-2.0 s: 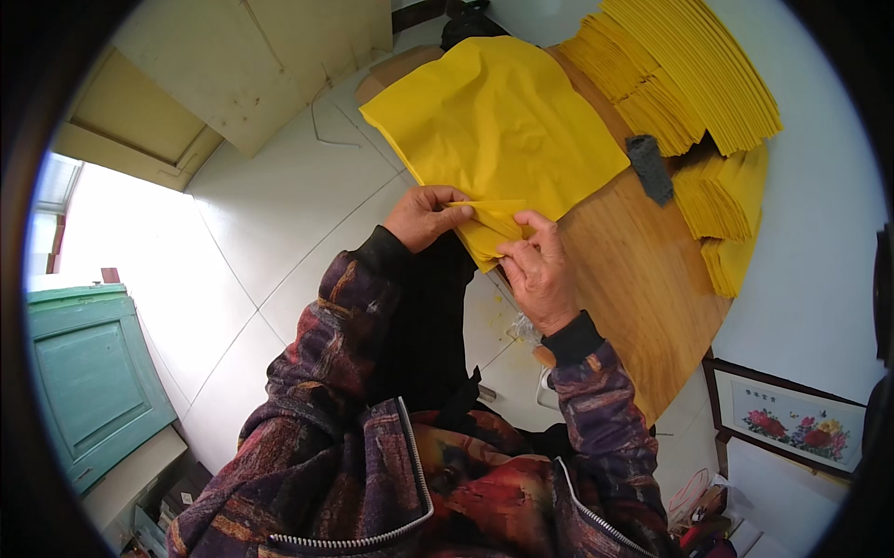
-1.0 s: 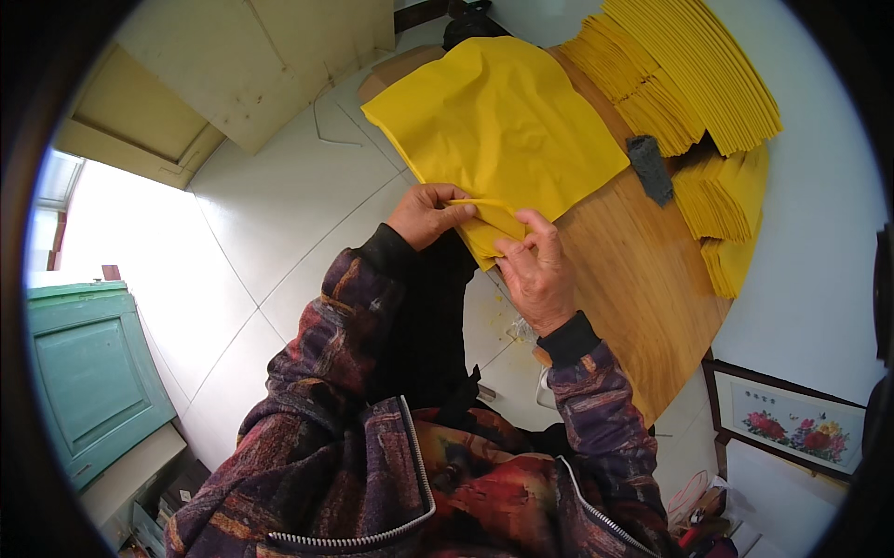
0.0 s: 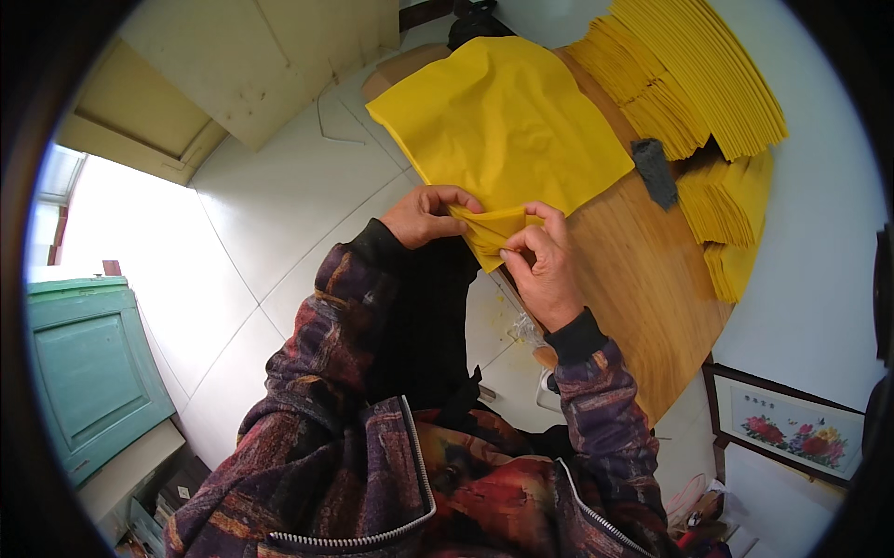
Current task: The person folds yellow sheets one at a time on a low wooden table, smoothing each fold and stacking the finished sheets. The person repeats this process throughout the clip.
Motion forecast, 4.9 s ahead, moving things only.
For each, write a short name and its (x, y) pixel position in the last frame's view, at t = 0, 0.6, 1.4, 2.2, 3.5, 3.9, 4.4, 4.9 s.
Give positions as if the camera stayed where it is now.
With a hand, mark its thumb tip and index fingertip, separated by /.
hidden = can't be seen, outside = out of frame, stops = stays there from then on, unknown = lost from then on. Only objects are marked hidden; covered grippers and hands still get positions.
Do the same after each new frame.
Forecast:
left hand: (467, 229)/(480, 214) (468, 224)/(482, 213) (470, 226)/(481, 214) (470, 228)/(480, 215) (475, 206)/(481, 215) (475, 207)/(480, 213) (471, 227)/(482, 212) (464, 230)/(478, 212)

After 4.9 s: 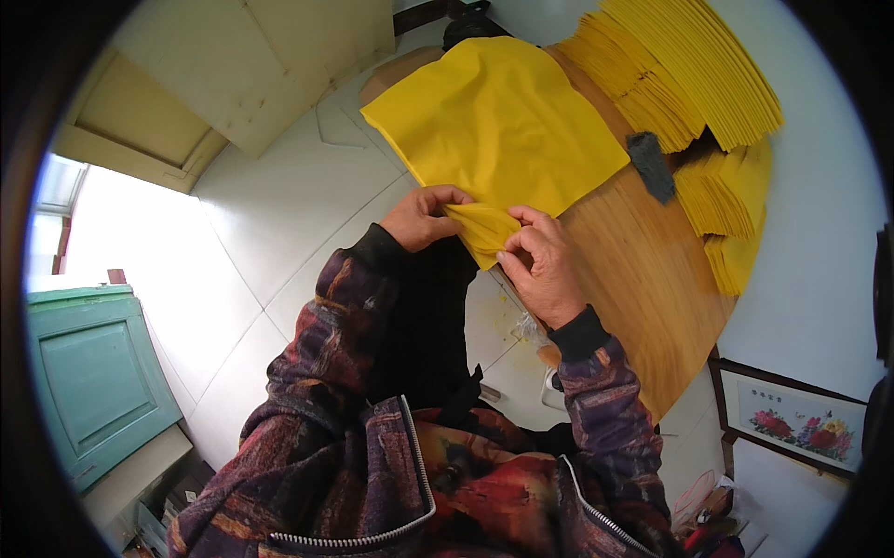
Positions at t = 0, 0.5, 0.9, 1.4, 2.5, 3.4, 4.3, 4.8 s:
left hand: (460, 230)/(474, 212) (466, 217)/(468, 212) (470, 196)/(471, 199) (473, 203)/(478, 205) (469, 209)/(473, 217) (476, 206)/(484, 213) (479, 212)/(485, 214) (477, 214)/(482, 215)
right hand: (506, 254)/(514, 250) (540, 243)/(549, 237) (519, 259)/(522, 249) (517, 251)/(516, 236) (535, 246)/(540, 243) (652, 188)/(661, 189) (514, 253)/(522, 247) (511, 257)/(517, 232)

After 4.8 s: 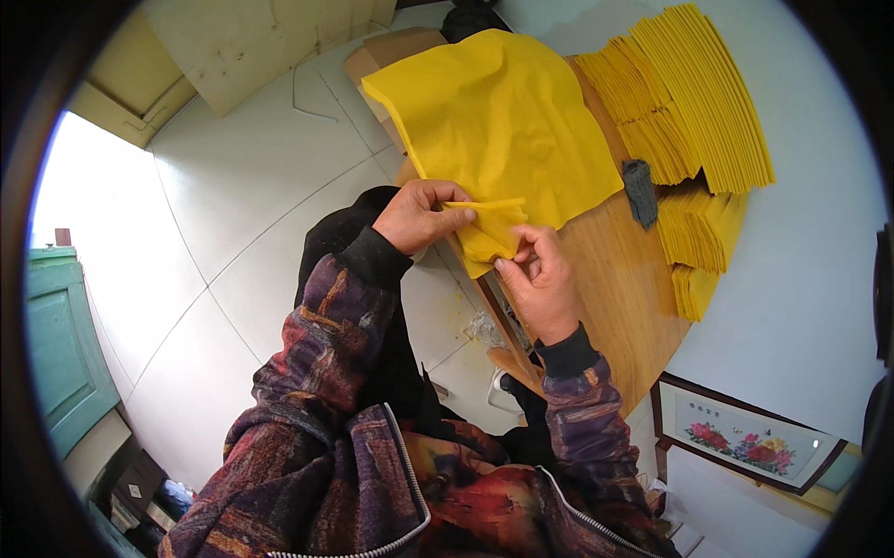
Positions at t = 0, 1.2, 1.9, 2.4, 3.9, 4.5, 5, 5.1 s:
bunch of large yellow sheets: (490, 133) (490, 132) (488, 132) (496, 130) (615, 340) (610, 333) (609, 337) (612, 341)
left hand: (472, 216)/(474, 217) (472, 215)/(472, 217) (461, 230)/(477, 219) (469, 221)/(468, 218) (467, 217)/(493, 155) (567, 378)/(594, 356) (556, 287)/(574, 249) (569, 294)/(589, 258)
right hand: (499, 265)/(510, 242) (501, 266)/(505, 250) (500, 259)/(512, 257) (506, 248)/(523, 217) (593, 419)/(596, 419) (589, 426)/(592, 422) (592, 431)/(595, 425) (604, 431)/(605, 425)

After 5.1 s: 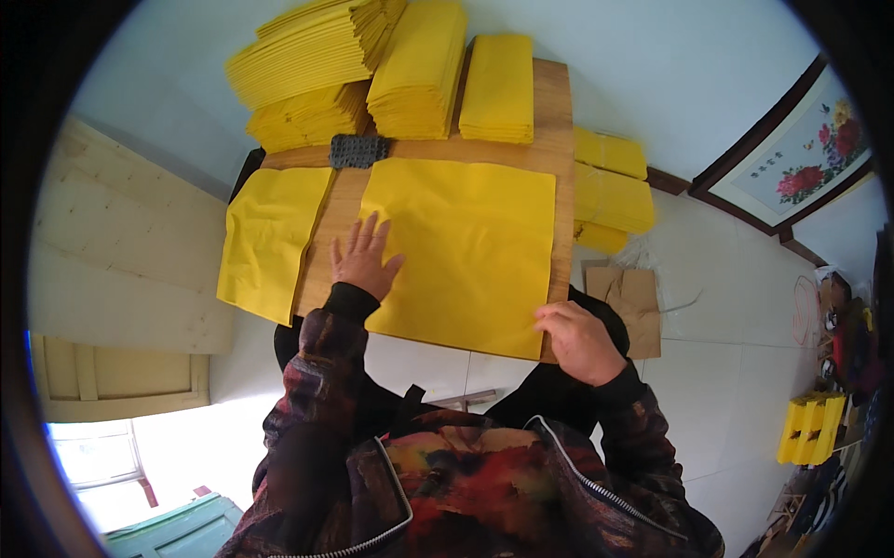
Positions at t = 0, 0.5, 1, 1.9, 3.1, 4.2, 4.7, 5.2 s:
bunch of large yellow sheets: (458, 251) (457, 244) (457, 244) (451, 250) (459, 262) (443, 283) (438, 289) (432, 302)
left hand: (400, 261)/(386, 225) (458, 240)/(453, 203) (400, 219)/(383, 190) (435, 346)/(441, 330) (447, 335)/(435, 308) (431, 353)/(432, 329) (425, 346)/(431, 326) (423, 340)/(423, 315)
right hand: (554, 327)/(544, 321) (465, 251)/(472, 215) (511, 234)/(535, 195) (477, 339)/(476, 337) (452, 338)/(468, 322) (471, 333)/(474, 321) (464, 355)/(467, 320) (462, 347)/(465, 327)

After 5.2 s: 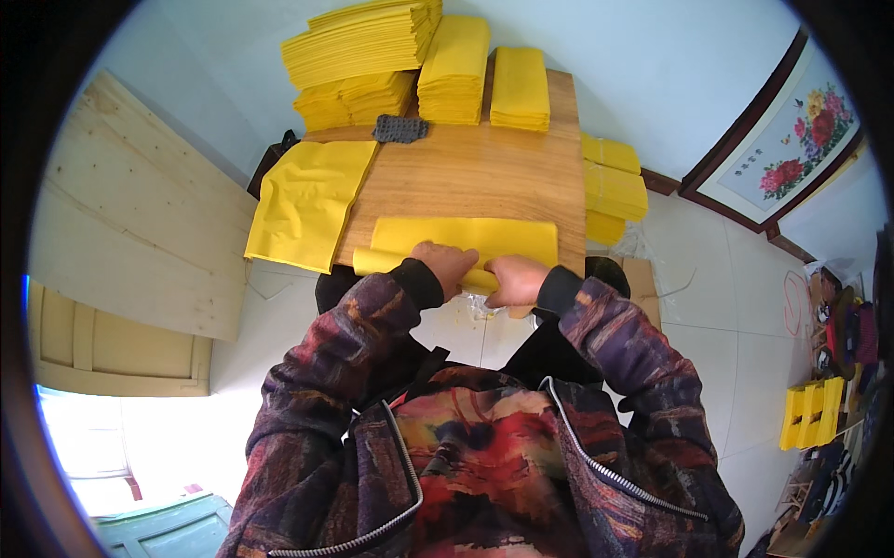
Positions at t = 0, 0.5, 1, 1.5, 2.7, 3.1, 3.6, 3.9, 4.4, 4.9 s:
bunch of large yellow sheets: (465, 257) (452, 253) (461, 274) (453, 292) (441, 284) (451, 264) (462, 244) (466, 234) (471, 230) (486, 207)
left hand: (457, 291)/(457, 269) (454, 270)/(455, 263) (444, 291)/(446, 278) (440, 315)/(459, 289) (436, 283)/(440, 271) (446, 284)/(447, 267) (457, 267)/(460, 253) (463, 259)/(464, 250) (468, 252)/(467, 245) (474, 242)/(484, 193)
right hand: (494, 295)/(497, 276) (491, 295)/(494, 279) (493, 296)/(496, 262) (494, 316)/(487, 283) (493, 321)/(486, 294) (506, 288)/(497, 254) (514, 251)/(505, 234) (512, 243)/(508, 226) (510, 233)/(513, 230) (517, 202)/(516, 203)

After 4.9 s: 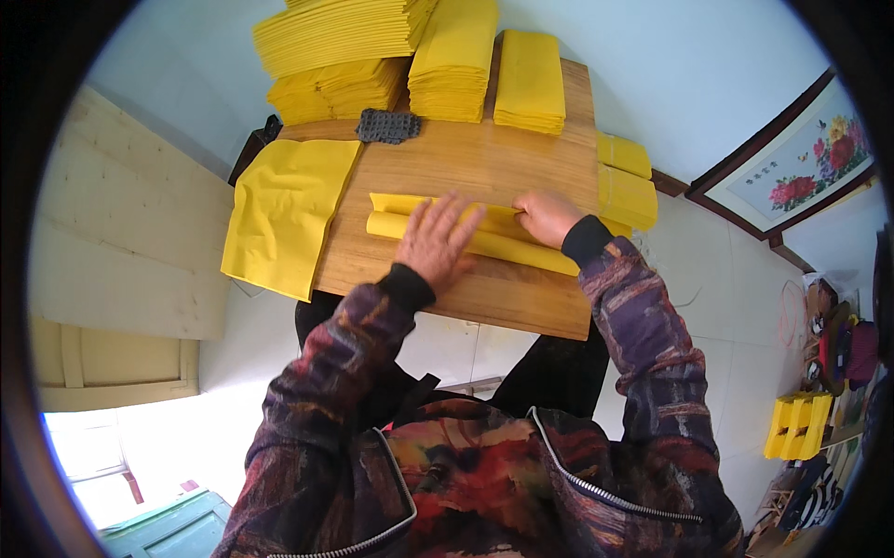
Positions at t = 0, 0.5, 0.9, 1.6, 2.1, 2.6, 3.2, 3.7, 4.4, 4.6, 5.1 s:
left hand: (470, 264)/(484, 212) (473, 325)/(485, 280) (457, 332)/(468, 290) (444, 332)/(461, 279) (438, 328)/(455, 275) (444, 324)/(460, 271) unknown
right hand: (520, 218)/(519, 217) (521, 181)/(520, 172) (524, 156)/(521, 149) (531, 144)/(529, 140) (462, 256)/(463, 230) (504, 231)/(513, 200) (455, 173)/(461, 145) (458, 193)/(461, 166) (529, 269)/(537, 242) (545, 308)/(557, 280) (552, 333)/(560, 295)

